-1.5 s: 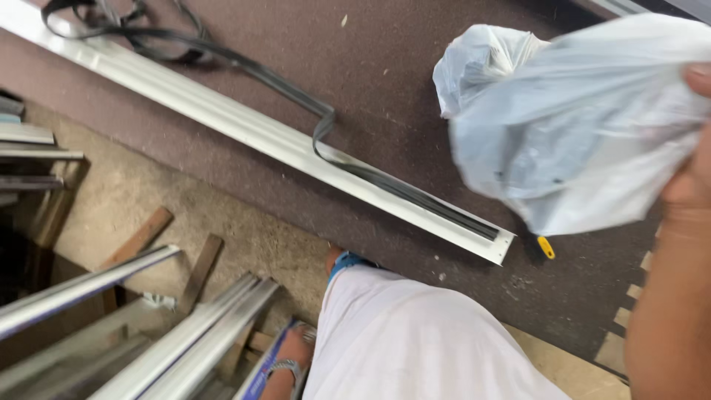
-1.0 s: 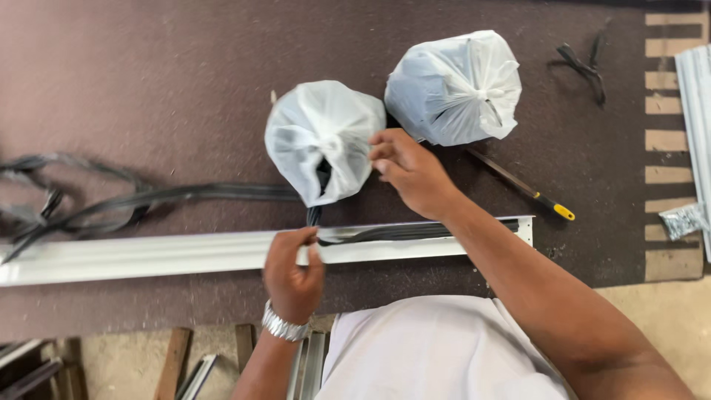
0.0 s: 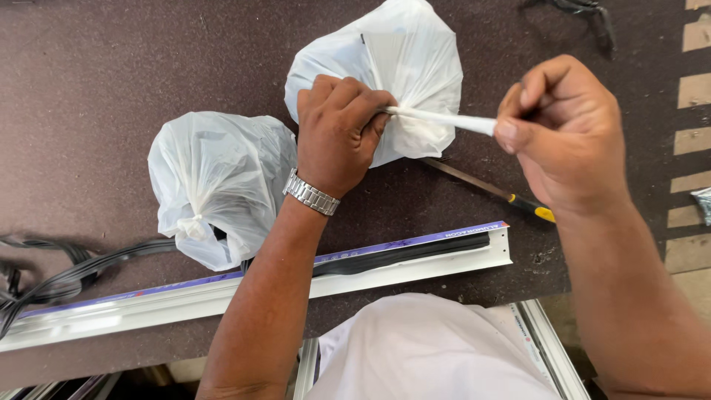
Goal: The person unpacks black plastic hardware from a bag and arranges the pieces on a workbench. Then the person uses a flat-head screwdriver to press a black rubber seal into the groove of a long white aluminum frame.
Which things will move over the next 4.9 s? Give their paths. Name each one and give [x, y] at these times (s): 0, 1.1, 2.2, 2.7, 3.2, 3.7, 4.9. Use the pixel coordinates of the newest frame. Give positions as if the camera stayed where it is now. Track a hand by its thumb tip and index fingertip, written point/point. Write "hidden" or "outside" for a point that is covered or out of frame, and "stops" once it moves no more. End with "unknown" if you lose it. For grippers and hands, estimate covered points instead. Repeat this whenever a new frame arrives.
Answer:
large white plastic bag with handles: [378, 78] [371, 123] [394, 170] [438, 136] [435, 122] [401, 139] [420, 125]
pair of black roller housings with blue wheels: hidden [373, 136] [421, 267] [692, 90] hidden hidden outside
left hand: [386, 115]/[389, 103] [350, 162]/[332, 124] [392, 264]/[384, 231] [376, 173]/[366, 160] [369, 150]/[351, 132] [334, 153]/[313, 131] [482, 266]/[492, 234]
right hand: [500, 122]/[524, 108] [415, 116]/[447, 107] [444, 315]/[434, 281] [663, 111]/[667, 95] [608, 116]/[605, 104] [394, 102]/[384, 91] [523, 275]/[550, 234]

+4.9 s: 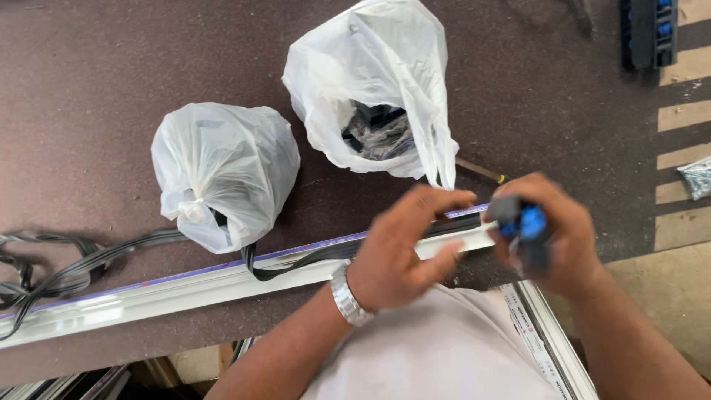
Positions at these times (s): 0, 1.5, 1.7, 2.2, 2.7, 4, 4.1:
large white plastic bag with handles: [372, 89] [372, 81] [395, 73] [395, 75] [387, 92] [275, 99] [275, 99]
pair of black roller housings with blue wheels: [520, 228] [612, 64] stops
small clear packet of screws: [698, 178] outside [704, 98] stops
left hand: [446, 228]/[451, 193] [358, 117]/[350, 123] [378, 97]/[373, 92] [355, 68]/[359, 63] [334, 141]/[323, 125] unknown
right hand: [494, 240]/[514, 195] outside outside [443, 104]/[430, 60] [462, 111]/[483, 46] unknown

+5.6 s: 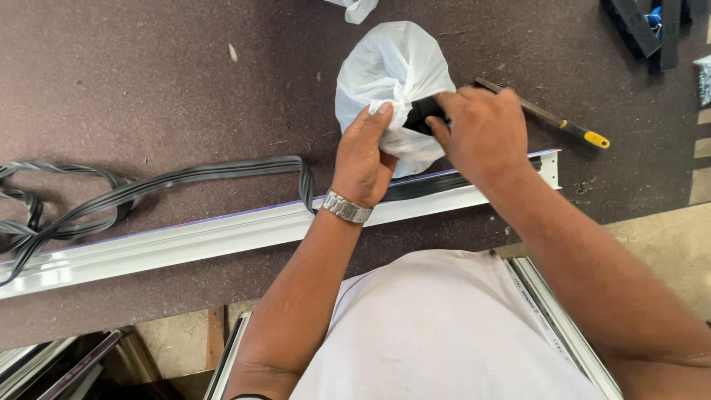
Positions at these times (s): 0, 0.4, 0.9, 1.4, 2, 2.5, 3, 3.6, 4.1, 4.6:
small knotted white plastic bag: [394, 94] [424, 62] [410, 59] [415, 35] [415, 29] stops
small black slotted plastic block: hidden hidden hidden hidden hidden hidden hidden hidden [479, 33] outside
left hand: [384, 107]/[397, 98] [430, 68]/[430, 63] [420, 44]/[398, 38] [462, 26]/outside outside outside outside [486, 23]/[492, 3] [464, 42]/[471, 4] [491, 5]/outside
right hand: [436, 124]/[443, 104] [475, 79]/[488, 6] [467, 53]/[473, 16] outside outside outside outside outside unknown

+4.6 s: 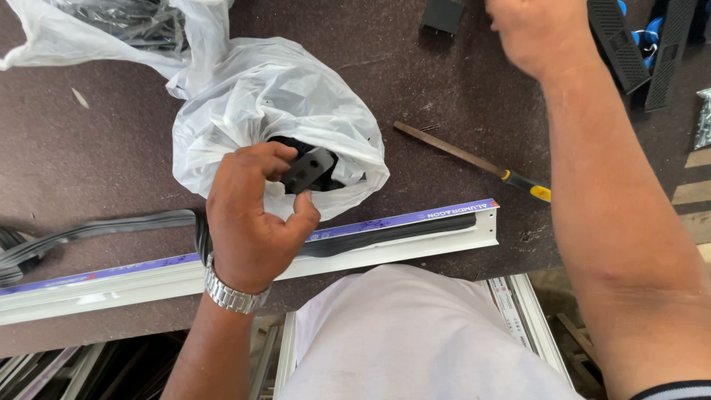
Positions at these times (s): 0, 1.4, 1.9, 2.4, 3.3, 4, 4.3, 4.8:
small black slotted plastic block: [443, 14] [441, 31] [445, 32] [443, 35] [442, 38] [440, 45] [440, 45] [433, 57]
small black slotted plastic block: hidden [480, 29] outside [488, 7] outside [466, 4] [460, 6] [460, 18]
small black slotted plastic block: [308, 170] [442, 11] [446, 12] [443, 14] [447, 18] [448, 24] [447, 24] [441, 37]
left hand: [304, 189]/[287, 164] [424, 49]/outside [426, 49]/outside [424, 48]/outside [421, 48]/outside [420, 48]/outside [415, 48]/outside [328, 176]/[340, 156]
right hand: outside/[495, 1] [459, 47]/[479, 5] [487, 14]/outside [513, 20]/outside [485, 13]/outside [478, 26]/[483, 3] [475, 25]/[481, 3] [532, 112]/[535, 98]

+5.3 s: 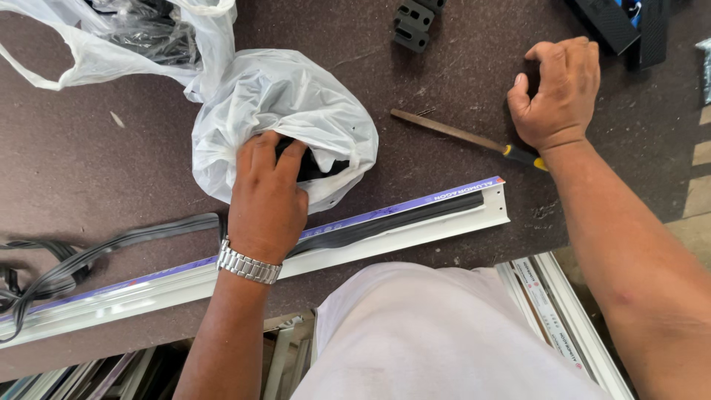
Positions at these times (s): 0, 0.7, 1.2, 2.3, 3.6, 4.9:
small black slotted plastic block: hidden [284, 176] [277, 181] [358, 193] [377, 179] hidden
left hand: [293, 184]/[299, 140] [297, 185]/[285, 154] [286, 196]/[282, 164] [358, 198]/[358, 161] [364, 160]/[377, 132] [399, 48]/outside
right hand: [530, 89]/[534, 69] [527, 92]/[535, 71] [526, 89]/[533, 71] [527, 87]/[534, 69] [407, 185]/[379, 158] [432, 14]/[444, 6]

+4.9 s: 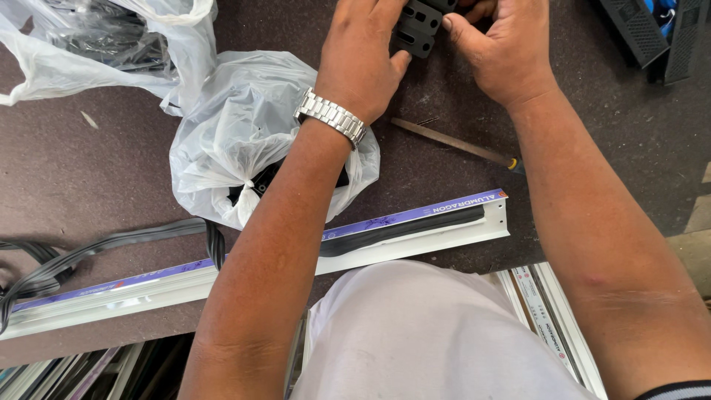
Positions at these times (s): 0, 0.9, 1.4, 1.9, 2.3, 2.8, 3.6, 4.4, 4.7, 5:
small knotted white plastic bag: [264, 139] [264, 139] [264, 139] [264, 139] [264, 139] [264, 139] [240, 200] [230, 185] [228, 204] [236, 195]
small black slotted plastic block: [413, 42] [413, 45] [440, 29] outside outside outside stops
small black slotted plastic block: [440, 4] outside outside outside outside outside stops
small black slotted plastic block: [420, 18] [419, 21] [443, 5] outside outside outside stops
left hand: [409, 54]/outside [409, 62]/[408, 1] [433, 44]/outside outside outside [342, 170]/[334, 114] [270, 253]/[247, 229] [250, 238]/[246, 226] [245, 255]/[231, 221] [235, 257]/[217, 218]
right hand: [447, 19]/[461, 11] [453, 21]/[461, 4] outside outside outside [586, 60]/[626, 11] [282, 251]/[263, 233] [260, 216]/[245, 194] [262, 247]/[250, 230] [266, 250]/[244, 223]

